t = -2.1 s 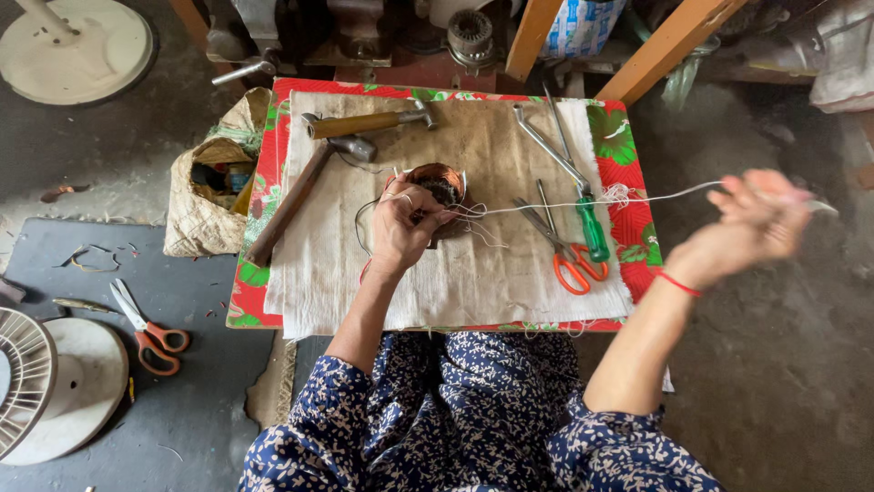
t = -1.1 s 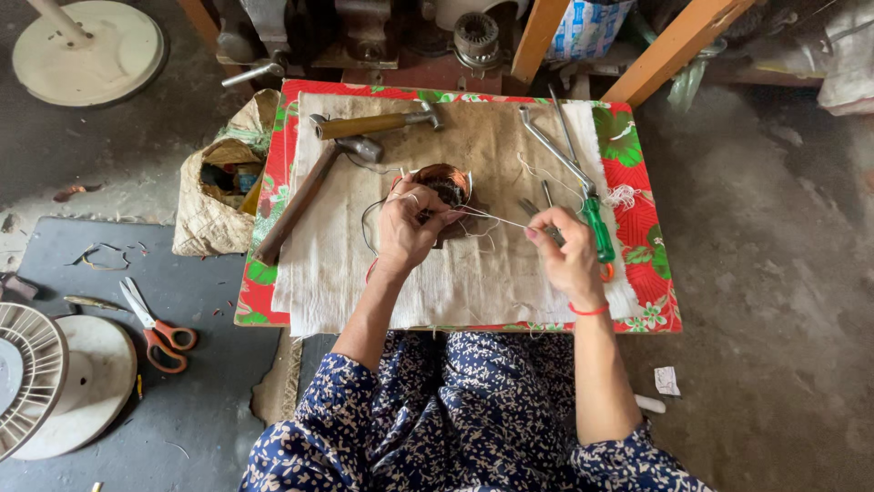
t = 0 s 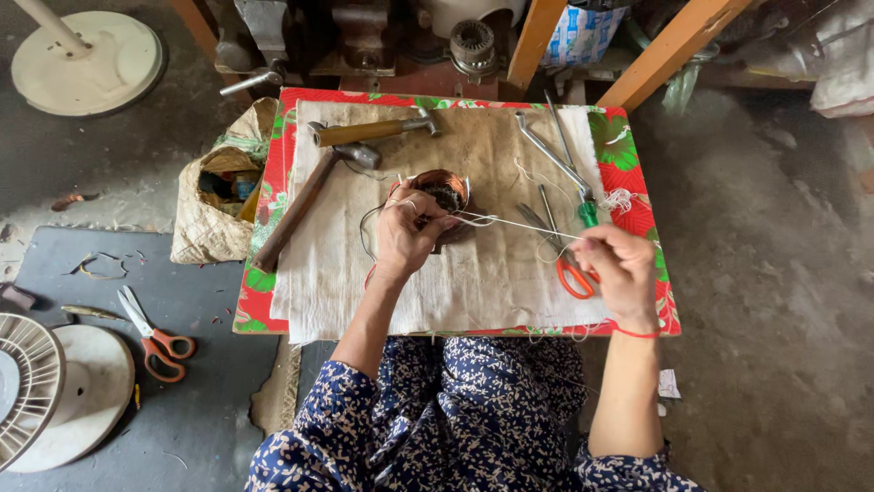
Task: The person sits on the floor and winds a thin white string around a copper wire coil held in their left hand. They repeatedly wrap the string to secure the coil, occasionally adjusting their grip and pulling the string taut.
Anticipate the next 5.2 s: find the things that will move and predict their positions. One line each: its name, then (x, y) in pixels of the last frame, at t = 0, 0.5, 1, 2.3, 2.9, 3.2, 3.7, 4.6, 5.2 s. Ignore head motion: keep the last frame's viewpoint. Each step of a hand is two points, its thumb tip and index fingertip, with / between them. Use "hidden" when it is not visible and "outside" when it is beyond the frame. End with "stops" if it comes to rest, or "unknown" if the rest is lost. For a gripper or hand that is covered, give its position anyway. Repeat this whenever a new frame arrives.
thin white string: (512, 224) (477, 225) (483, 204) (472, 211) (465, 221) (462, 227) (464, 213) (467, 226) (463, 235)
right hand: (582, 241)/(575, 247) (476, 242)/(495, 222) (518, 199)/(505, 211) (476, 218)/(475, 217) (472, 225)/(474, 227) (467, 248)/(469, 249) (465, 207)/(478, 206) (473, 225)/(483, 231) (469, 234)/(477, 240)

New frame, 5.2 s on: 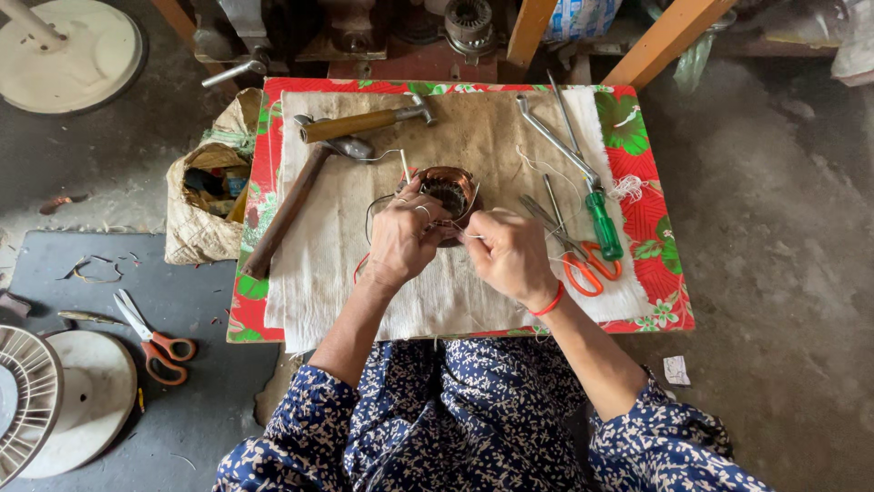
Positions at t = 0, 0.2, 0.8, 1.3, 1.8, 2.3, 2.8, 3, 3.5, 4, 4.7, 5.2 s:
thin white string: (462, 231) (456, 232) (468, 216) (460, 235) (500, 229) (476, 228) (480, 231) (477, 225) (472, 229) (472, 227) (471, 228) (462, 227)
right hand: (467, 231)/(476, 238) (466, 244)/(473, 253) (470, 212)/(484, 218) (464, 245)/(465, 247) (575, 199)/(585, 210) (474, 178)/(480, 190) (470, 178)/(481, 186) (463, 178)/(473, 179) (484, 214)/(466, 187) (473, 212)/(462, 184) (481, 213)/(466, 192) (470, 219)/(464, 194)

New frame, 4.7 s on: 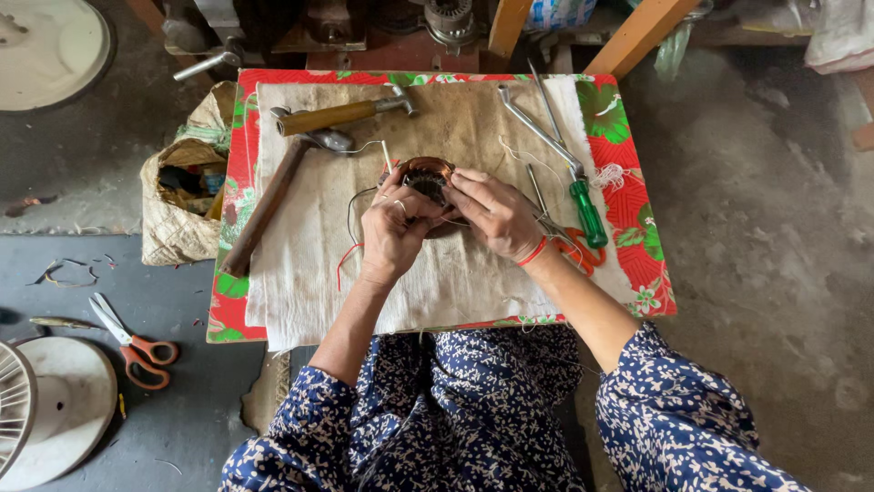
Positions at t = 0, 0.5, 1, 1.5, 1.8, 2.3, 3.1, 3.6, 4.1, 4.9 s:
thin white string: (456, 223) (447, 222) (449, 221) (457, 223) (461, 221) (464, 219) (459, 220) (455, 224) (492, 238) (485, 235)
right hand: (466, 207)/(450, 187) (454, 213)/(447, 189) (461, 209)/(455, 189) (475, 201)/(449, 185) (474, 192)/(450, 184) (475, 194)/(450, 181) (469, 224)/(475, 187) (468, 231)/(475, 185) (569, 157)/(564, 143) (499, 143)/(511, 138)

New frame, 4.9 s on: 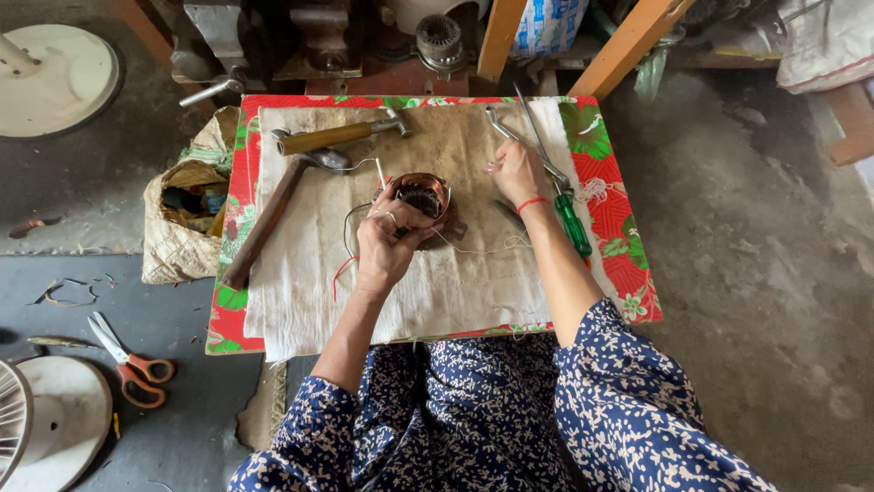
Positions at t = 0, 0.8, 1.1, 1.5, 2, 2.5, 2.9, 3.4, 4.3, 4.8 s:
thin white string: (475, 250) (481, 253) (476, 254) (470, 251) (448, 239) (461, 250) (481, 253) (474, 252) (475, 243) (465, 242)
right hand: (488, 162)/(499, 158) (495, 192)/(497, 183) (498, 212)/(501, 200) (498, 226)/(506, 226) (480, 245)/(452, 237) (481, 224)/(453, 213) (514, 182)/(507, 172) (500, 205)/(491, 190) (489, 200)/(495, 200) (491, 209)/(499, 214)

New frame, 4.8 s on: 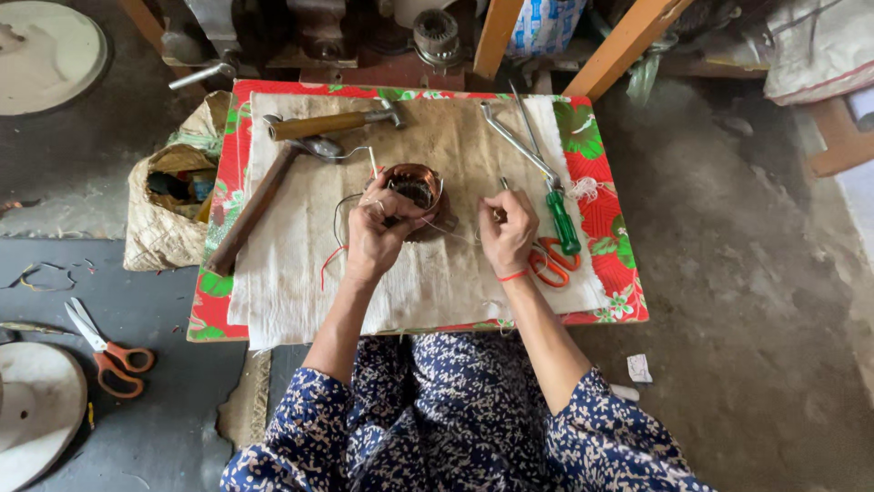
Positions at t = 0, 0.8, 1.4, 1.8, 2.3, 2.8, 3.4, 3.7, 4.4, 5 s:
thin white string: (457, 235) (433, 224) (428, 225) (425, 224) (423, 226) (428, 227) stops
right hand: (484, 203)/(492, 208) (444, 225)/(446, 226) (429, 227)/(433, 232) (423, 228)/(421, 227) (424, 210)/(432, 206) (423, 195)/(430, 201) (427, 194)/(426, 198) (428, 191)/(429, 189) (443, 193)/(438, 188) (438, 205)/(426, 195)

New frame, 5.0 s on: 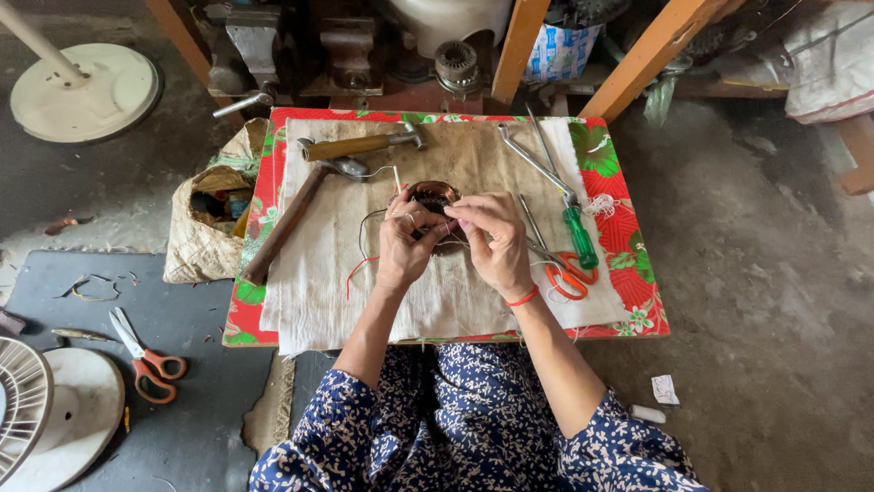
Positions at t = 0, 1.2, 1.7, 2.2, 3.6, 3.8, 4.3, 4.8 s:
right hand: (461, 217)/(449, 207) (456, 212)/(443, 196) (475, 202)/(454, 201) (458, 218)/(458, 212) (452, 200)/(454, 215) (451, 201)/(456, 203) (459, 214)/(454, 206) (465, 213)/(457, 207)

